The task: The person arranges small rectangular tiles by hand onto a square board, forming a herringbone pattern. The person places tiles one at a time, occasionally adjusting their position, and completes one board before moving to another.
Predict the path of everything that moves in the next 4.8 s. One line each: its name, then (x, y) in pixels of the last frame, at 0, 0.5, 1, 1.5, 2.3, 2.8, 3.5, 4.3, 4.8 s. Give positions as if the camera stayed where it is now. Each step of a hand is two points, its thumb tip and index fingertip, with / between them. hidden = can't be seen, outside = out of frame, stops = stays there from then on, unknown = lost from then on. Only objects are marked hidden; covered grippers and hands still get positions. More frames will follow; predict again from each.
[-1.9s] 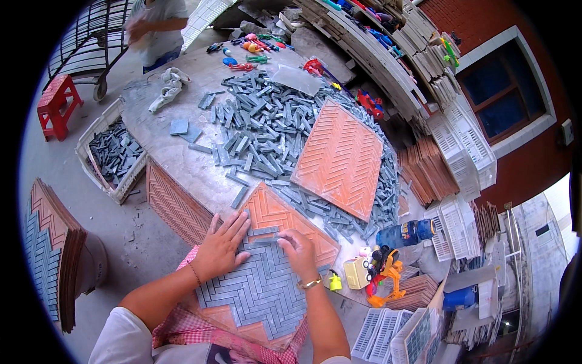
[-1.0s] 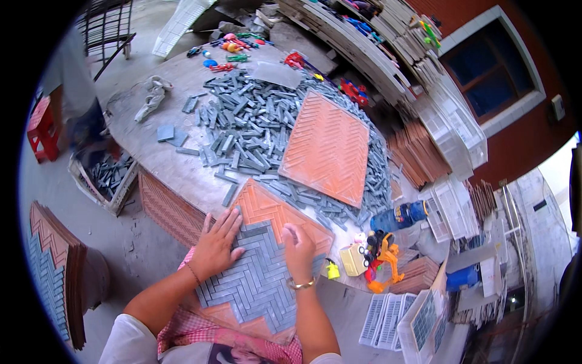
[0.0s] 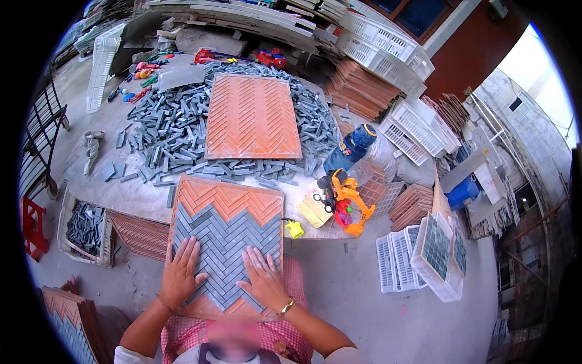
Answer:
small gray rectangular tile: hidden hidden (275, 184) (279, 219) (282, 282) (285, 287) (284, 286) (249, 294) (272, 289)
left hand: (209, 274)/(195, 242) (212, 275)/(202, 245) (192, 317)/(182, 291) (207, 319)/(197, 289) (215, 305)/(201, 270) (213, 304)/(200, 271) (211, 305)/(200, 272) (249, 306)/(252, 299) (235, 300)/(242, 299)
right hand: (239, 279)/(247, 252) (270, 190)/(274, 182) (276, 187)/(281, 182) (270, 222)/(272, 221) (268, 286)/(270, 277) (271, 288)/(272, 279) (270, 289)/(270, 277) (250, 300)/(255, 295) (281, 296)/(267, 299)

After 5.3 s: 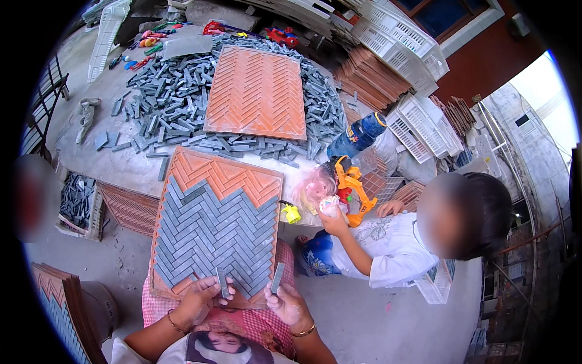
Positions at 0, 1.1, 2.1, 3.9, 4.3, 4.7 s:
small gray rectangular tile: (277, 278) (240, 269) (256, 262) (261, 296) (254, 296) hidden
small gray rectangular tile: (222, 282) (225, 282) (220, 278) (167, 263) (198, 279) (218, 288)
left hand: (218, 285)/(229, 282) (226, 289)/(235, 286) (220, 286)/(226, 274) (168, 269)/(168, 254) (191, 278)/(201, 270) (203, 282)/(221, 276)
right hand: (280, 288)/(267, 282) (241, 285)/(243, 276) (263, 274)/(257, 266) (269, 293)/(272, 286) (260, 293)/(262, 287) (222, 296)/(226, 283)

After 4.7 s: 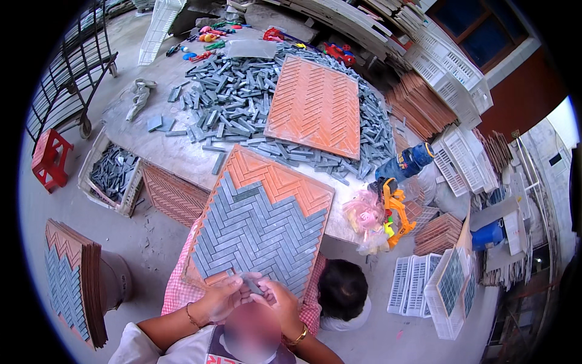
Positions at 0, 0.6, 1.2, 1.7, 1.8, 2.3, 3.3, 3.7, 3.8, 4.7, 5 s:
small gray rectangular tile: (253, 286) (263, 292) (255, 292) hidden hidden hidden hidden hidden hidden hidden hidden
small gray rectangular tile: hidden hidden hidden hidden hidden (291, 158) (241, 283) (224, 280) (223, 278) hidden hidden
left hand: (241, 278)/(258, 275) (208, 269)/(215, 263) (231, 293)/(233, 286) (232, 296)/(236, 286) (228, 294)/(234, 284) (211, 285)/(214, 279) (200, 278)/(203, 272) (197, 280)/(199, 276) (198, 282)/(199, 277) (235, 299)/(237, 267) (239, 298)/(240, 264)
right hand: (254, 295)/(261, 283) (273, 290)/(276, 288) (257, 294)/(263, 284) (258, 281)/(260, 279) (268, 251)/(269, 249) (287, 163)/(294, 157) (248, 284)/(246, 282) (236, 279)/(236, 276) (234, 277)/(234, 273) (260, 257)/(263, 255) (261, 234)/(263, 227)

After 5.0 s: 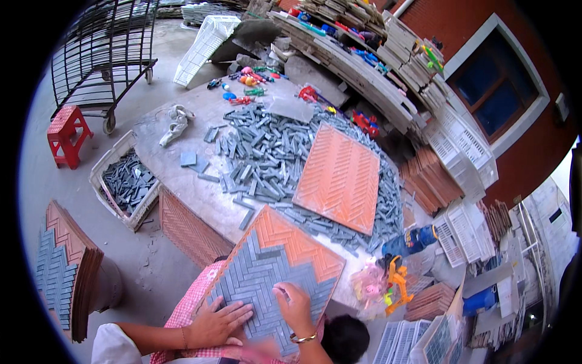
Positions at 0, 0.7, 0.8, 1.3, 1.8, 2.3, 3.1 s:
small gray rectangular tile: hidden hidden hidden (252, 192) (264, 215) (223, 216) (196, 230)
left hand: (243, 342)/(250, 312) (254, 310)/(256, 282) (254, 310)/(256, 281) (251, 200)/(245, 197) (256, 222)/(255, 212) (214, 218)/(223, 225) (192, 239)/(198, 239)
right hand: (275, 290)/(278, 285) (272, 276)/(287, 254) stops

